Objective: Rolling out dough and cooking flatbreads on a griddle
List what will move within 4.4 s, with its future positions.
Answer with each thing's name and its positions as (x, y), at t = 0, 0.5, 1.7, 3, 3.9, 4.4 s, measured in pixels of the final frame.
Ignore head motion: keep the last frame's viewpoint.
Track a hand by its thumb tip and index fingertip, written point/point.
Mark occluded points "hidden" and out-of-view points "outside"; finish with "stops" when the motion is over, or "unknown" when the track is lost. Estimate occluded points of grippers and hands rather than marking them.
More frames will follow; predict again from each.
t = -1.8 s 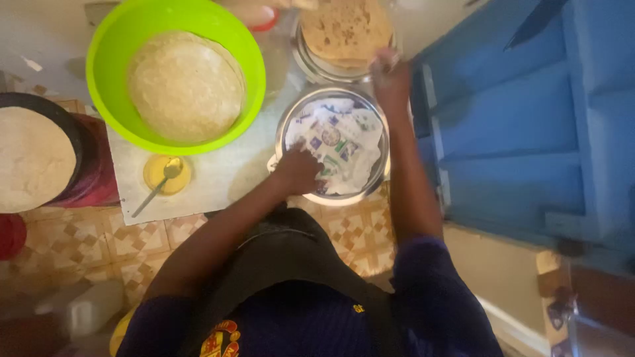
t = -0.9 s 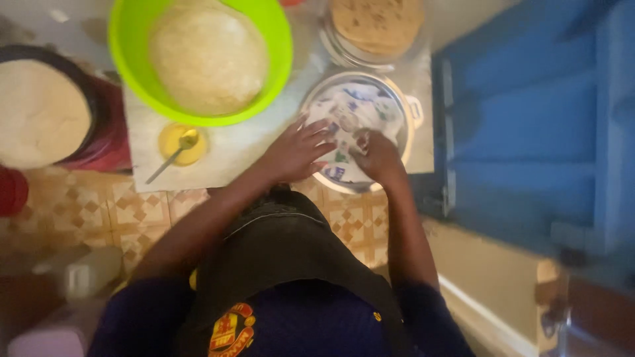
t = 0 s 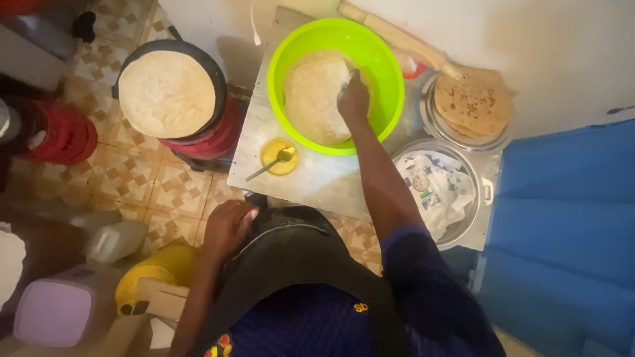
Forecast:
white printed paper liner: (435, 190) (435, 190) (435, 190) (442, 197) stops
pale round flatbread: (319, 95) (389, 115) (418, 196) (433, 189) (438, 191) (429, 192)
left hand: (253, 213)/(255, 211) (331, 129)/(331, 117) (413, 170)/(417, 162) (403, 220)/(414, 216) (412, 203)/(426, 180) (401, 184)/(400, 178)
right hand: (345, 83)/(357, 69) (413, 80)/(409, 65) (436, 214)/(436, 208) (450, 241)/(447, 243) (413, 207)/(419, 183) (394, 186)/(405, 161)

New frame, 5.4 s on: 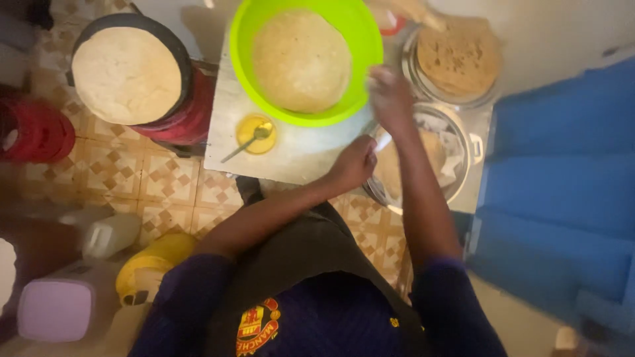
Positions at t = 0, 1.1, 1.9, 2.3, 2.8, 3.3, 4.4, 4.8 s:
white printed paper liner: (433, 151) (432, 146) (435, 153) (433, 151) (417, 170) (418, 160) (423, 159) (426, 160)
pale round flatbread: (301, 61) (297, 66) (300, 67) (332, 60) (433, 75) (411, 160) (418, 158) (421, 158)
left hand: (369, 154)/(368, 156) (264, 124)/(266, 119) (372, 138)/(374, 129) (370, 158)/(368, 159) (371, 155)/(370, 158) (372, 154)/(370, 150) (372, 157)/(373, 152) (377, 157)/(378, 152)
right hand: (375, 86)/(371, 73) (324, 44)/(340, 31) (329, 46)/(339, 38) (360, 23)/(359, 17) (500, 45)/(492, 45) (435, 188)/(438, 191) (373, 170)/(378, 162) (377, 165)/(375, 161)

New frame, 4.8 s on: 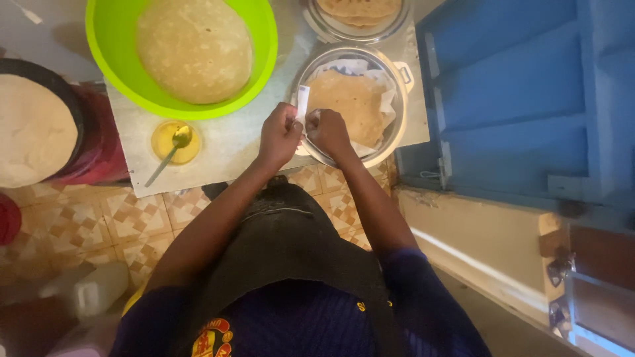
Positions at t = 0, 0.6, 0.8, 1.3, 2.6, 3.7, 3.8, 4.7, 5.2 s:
stack of browned flatbreads: (357, 8) (357, 8) (357, 8) outside (383, 78) (352, 108) (352, 114) (354, 124) (349, 115)
left hand: (297, 123)/(297, 116) (303, 118)/(299, 103) (310, 126)/(302, 107) (300, 121)/(298, 110) (302, 115)/(300, 103) (365, 118)/(377, 93) (377, 111)/(382, 95) (366, 89)/(367, 89) (348, 66)/(349, 59)
right hand: (309, 129)/(307, 125) (350, 128)/(361, 110) (369, 113)/(368, 109) outside (405, 78)/(391, 58) (403, 105)/(412, 96) (399, 114)/(409, 103) (373, 140)/(374, 145) (329, 142)/(338, 99)

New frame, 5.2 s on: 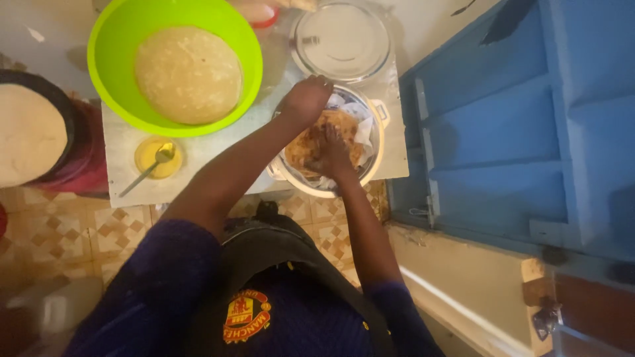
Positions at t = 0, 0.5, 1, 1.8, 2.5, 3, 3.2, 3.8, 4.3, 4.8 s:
white printed paper liner: (332, 137) (324, 133) (322, 128) (323, 127) (322, 132) (319, 132) (319, 132) (319, 132) (319, 132) hidden
stack of browned flatbreads: (323, 144) (320, 137) (319, 131) (319, 129) (319, 138) (321, 131) (324, 130) (316, 141) (316, 141) hidden
shiny steel lid: (341, 41) (341, 41) (341, 41) (341, 41) (341, 41) (341, 41) (341, 41) (340, 43) (407, 27) (324, 135)
left hand: (324, 99)/(326, 93) (311, 79)/(318, 80) (303, 182)/(297, 177) (329, 174)/(312, 183) (334, 192)/(342, 180) (328, 158)/(322, 139) (324, 169)/(308, 131) (272, 167)/(258, 143) (278, 164)/(265, 148) (265, 158)/(265, 143)
right hand: (303, 168)/(315, 129) (289, 156)/(315, 107) (307, 169)/(316, 124) (321, 165)/(322, 124) (327, 141)/(332, 118) (322, 164)/(333, 138) (335, 172)/(342, 142) (376, 48)/(381, 59) (428, 44)/(452, 44) (350, 179)/(336, 170)

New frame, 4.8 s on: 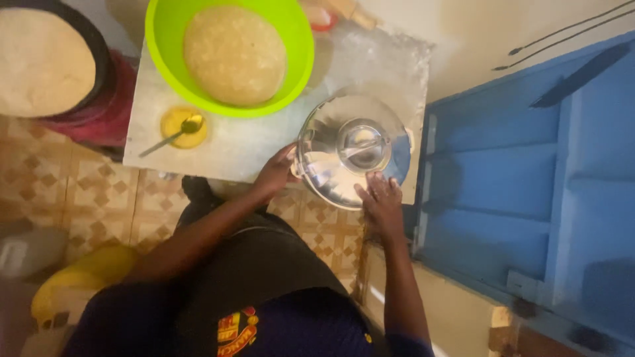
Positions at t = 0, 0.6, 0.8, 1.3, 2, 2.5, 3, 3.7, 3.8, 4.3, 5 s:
pale round flatbread: (234, 56) (234, 56) (234, 56) (227, 55) (232, 55) (214, 54) (172, 33) outside outside (0, 58) (15, 57)
left hand: (294, 159)/(296, 144) (162, 157)/(164, 144) (62, 102)/(63, 94) (32, 95)/(39, 83) outside/(8, 147) (26, 143)/(35, 132) (26, 138)/(31, 122) outside outside outside (36, 85)/(4, 36)
right hand: (368, 198)/(359, 186) (284, 154)/(286, 141) (188, 114)/(186, 95) (241, 74)/(268, 61) (253, 34)/(264, 25) (234, 45)/(236, 36) (193, 2)/outside outside outside (53, 45)/(64, 51) (209, 59)/(209, 54)

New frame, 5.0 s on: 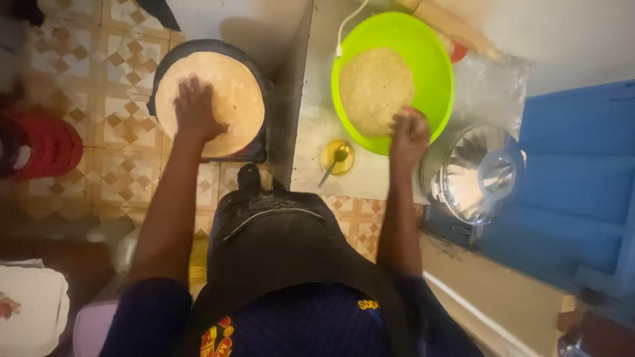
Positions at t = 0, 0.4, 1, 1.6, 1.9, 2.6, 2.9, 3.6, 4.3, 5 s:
pale round flatbread: (210, 104) (209, 107) (201, 101) (193, 94) (191, 98) (161, 81) (190, 72) (205, 85) (201, 94) (188, 83)
metal spoon: (333, 167) (333, 166) (348, 163) (319, 130) (269, 93) (178, 109) (232, 129) (341, 171) (307, 119) hidden
left hand: (227, 128)/(204, 87) (230, 134)/(207, 84) (212, 127)/(203, 81) (207, 135)/(193, 85) (198, 128)/(185, 87) (144, 103)/(170, 102) (183, 96)/(200, 84) (232, 108)/(208, 66) (202, 129)/(203, 82) (189, 88)/(192, 76)
right hand: (402, 115)/(403, 111) (321, 189)/(319, 176) (367, 180)/(362, 170) (337, 160)/(335, 147) (281, 105)/(281, 93) (161, 144)/(157, 126) (193, 127)/(195, 113) (347, 195)/(349, 186) (327, 152)/(320, 140) (253, 111)/(252, 106)

